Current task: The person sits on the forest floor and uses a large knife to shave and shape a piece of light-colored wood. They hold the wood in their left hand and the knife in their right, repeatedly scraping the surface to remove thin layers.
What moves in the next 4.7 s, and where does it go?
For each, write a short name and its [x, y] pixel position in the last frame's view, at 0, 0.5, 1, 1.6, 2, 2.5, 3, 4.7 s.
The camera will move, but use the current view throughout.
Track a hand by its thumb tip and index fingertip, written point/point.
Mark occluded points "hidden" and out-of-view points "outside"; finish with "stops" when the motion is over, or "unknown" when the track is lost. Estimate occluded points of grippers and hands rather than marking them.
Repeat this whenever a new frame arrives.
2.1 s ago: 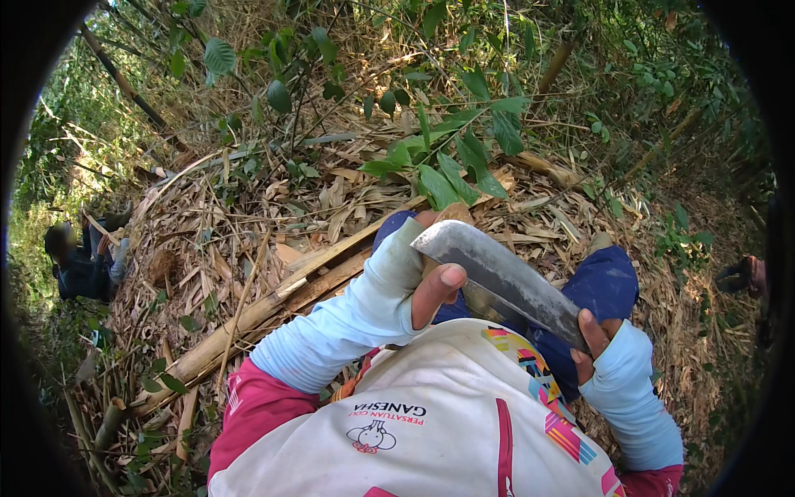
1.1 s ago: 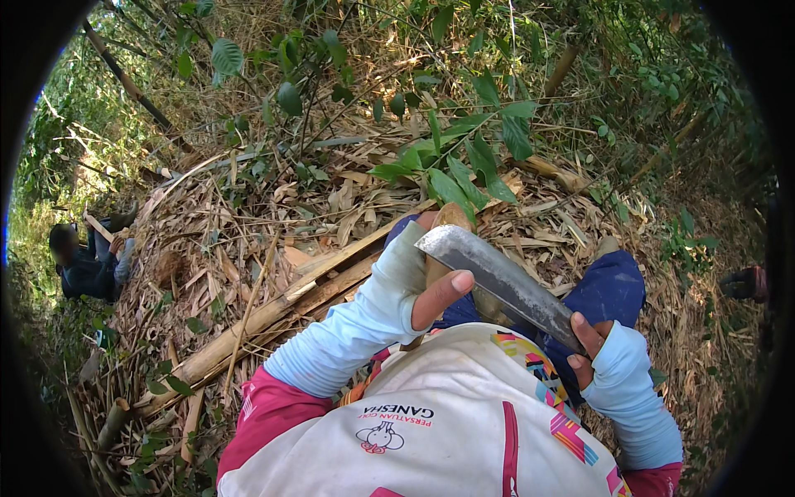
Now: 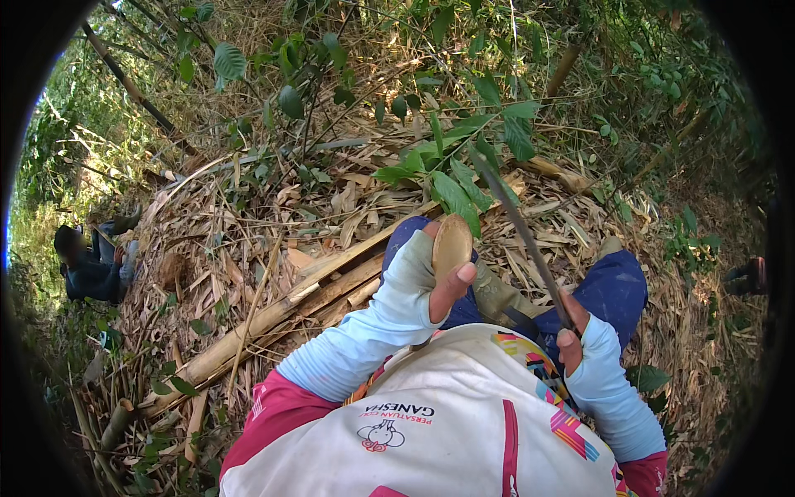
large steel knife: [527, 239] [499, 265] [448, 315] [437, 317] [431, 320] [429, 314] [429, 326] [426, 319]
light-colored wood piece: [448, 258] [453, 282] [480, 280] [486, 282] [487, 283] [491, 280] stops
left hand: [474, 269]/[463, 244] [477, 317]/[472, 245] [478, 372]/[490, 260] [480, 372]/[492, 267] [484, 373]/[496, 269] [496, 358]/[501, 268] [496, 366]/[503, 274] [503, 347]/[501, 275]
right hand: [557, 335]/[567, 285] [561, 331]/[567, 274] [542, 305]/[538, 287] [535, 304]/[539, 295] [529, 307]/[532, 293] [529, 299]/[532, 285] [524, 309]/[524, 293] [521, 306]/[521, 291]

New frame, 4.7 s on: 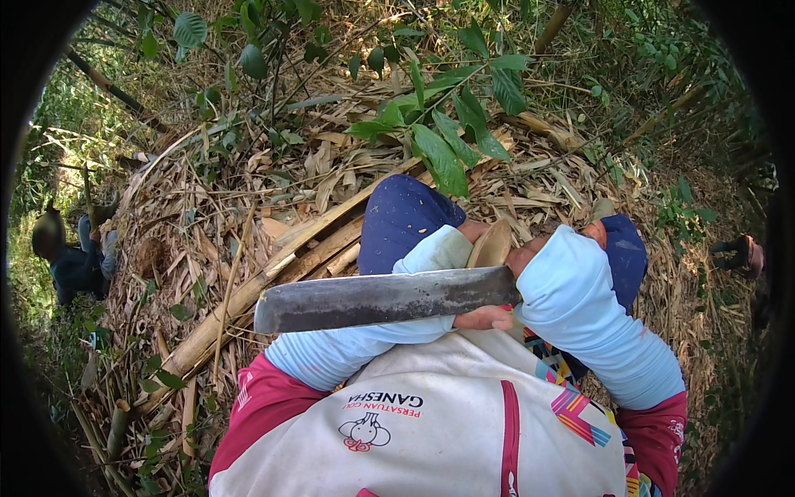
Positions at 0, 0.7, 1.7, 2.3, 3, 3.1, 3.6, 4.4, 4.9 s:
large steel knife: [412, 296] [412, 277] [416, 289] [418, 295] [416, 286] [418, 294] [422, 289] [415, 280] [415, 298]
left hand: [502, 331]/[498, 244] [500, 313]/[486, 252] [511, 314]/[497, 252] [509, 319]/[497, 244] [511, 318]/[497, 242] [513, 320]/[494, 237] [513, 314]/[493, 241] [510, 317]/[493, 255] [508, 331]/[502, 260]
right hand: [521, 280]/[522, 263] [525, 274]/[531, 262] [521, 282]/[530, 270] [522, 285]/[527, 275] [520, 284]/[528, 272] [518, 288]/[526, 276] [511, 298]/[533, 276] [517, 282]/[524, 271] [516, 290]/[523, 280]

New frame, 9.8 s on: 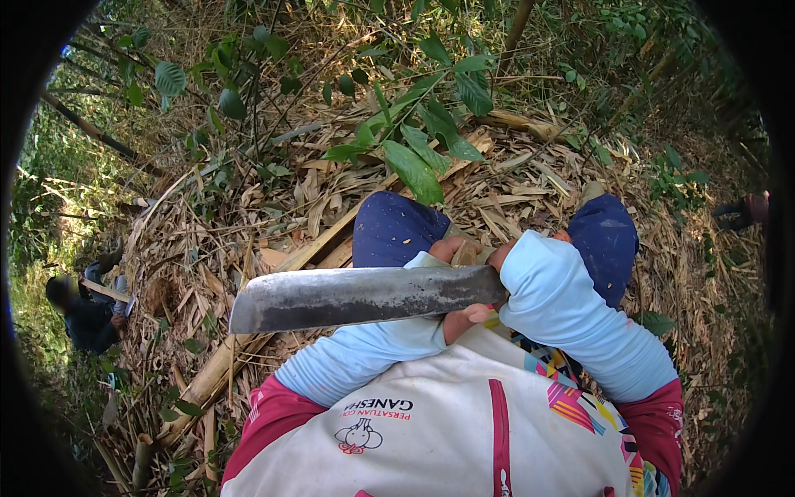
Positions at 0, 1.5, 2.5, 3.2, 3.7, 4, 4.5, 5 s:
large steel knife: [395, 292] [373, 290] [370, 267] [410, 307] [412, 307] [409, 295] [410, 295] [424, 304]
light-colored wood piece: [465, 256] [453, 266] [445, 260] [444, 265] [447, 265] [449, 256] [448, 257] [455, 261]
left hand: [491, 315]/[469, 247] [482, 327]/[464, 263] [467, 308]/[460, 271] [486, 329]/[460, 249] [490, 334]/[465, 247] [491, 322]/[462, 246] [486, 319]/[464, 243] [496, 329]/[467, 239]
right hand: [502, 287]/[499, 273] [484, 306]/[480, 286] [471, 308]/[471, 273] [511, 295]/[513, 278] [513, 290]/[514, 279] [516, 285]/[515, 277] [517, 286]/[517, 274] [525, 293]/[530, 286]

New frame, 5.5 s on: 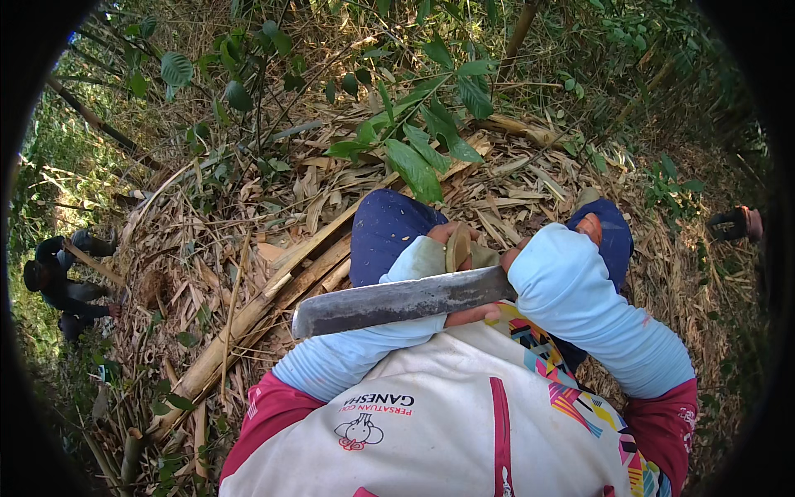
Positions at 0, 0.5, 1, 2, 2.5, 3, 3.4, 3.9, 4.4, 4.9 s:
large steel knife: [426, 296] [422, 296] [422, 297] [423, 297] [420, 287] [424, 297] [419, 289] [417, 279] [419, 290] [417, 279]
left hand: [495, 320]/[469, 235] [496, 316]/[471, 234] [495, 313]/[471, 238] [503, 313]/[472, 243] [502, 308]/[472, 248] [501, 317]/[483, 251] [503, 308]/[476, 255] [504, 304]/[479, 266] [507, 315]/[475, 235] [502, 304]/[472, 246]

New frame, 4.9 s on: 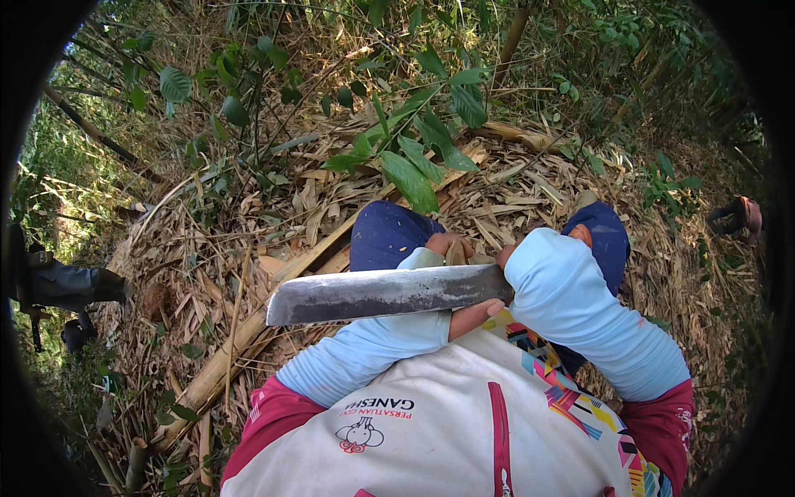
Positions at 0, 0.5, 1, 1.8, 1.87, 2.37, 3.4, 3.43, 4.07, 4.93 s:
large steel knife: [412, 290] [409, 293] [416, 295] [419, 292] [420, 292] [418, 295] [415, 280] [415, 281] [487, 180] [497, 176]
light-colored wood piece: [456, 255] [455, 260] [460, 264] [465, 264] [466, 264] [468, 269] hidden hidden [417, 280] [361, 266]
left hand: [496, 312]/[465, 256] [498, 318]/[466, 258] [504, 317]/[472, 263] [511, 320]/[476, 266] [511, 320]/[476, 266] [510, 323]/[475, 271] [505, 329]/[485, 271] [505, 329]/[486, 270] [419, 292]/[442, 256] [342, 241]/[359, 227]
right hand: [517, 290]/[515, 273] [515, 295]/[510, 277] [520, 296]/[519, 281] [515, 302]/[517, 281] [514, 303]/[517, 281] [513, 311]/[520, 288] [519, 323]/[517, 295] [517, 321]/[517, 293] [521, 286]/[525, 233] [501, 279]/[509, 240]

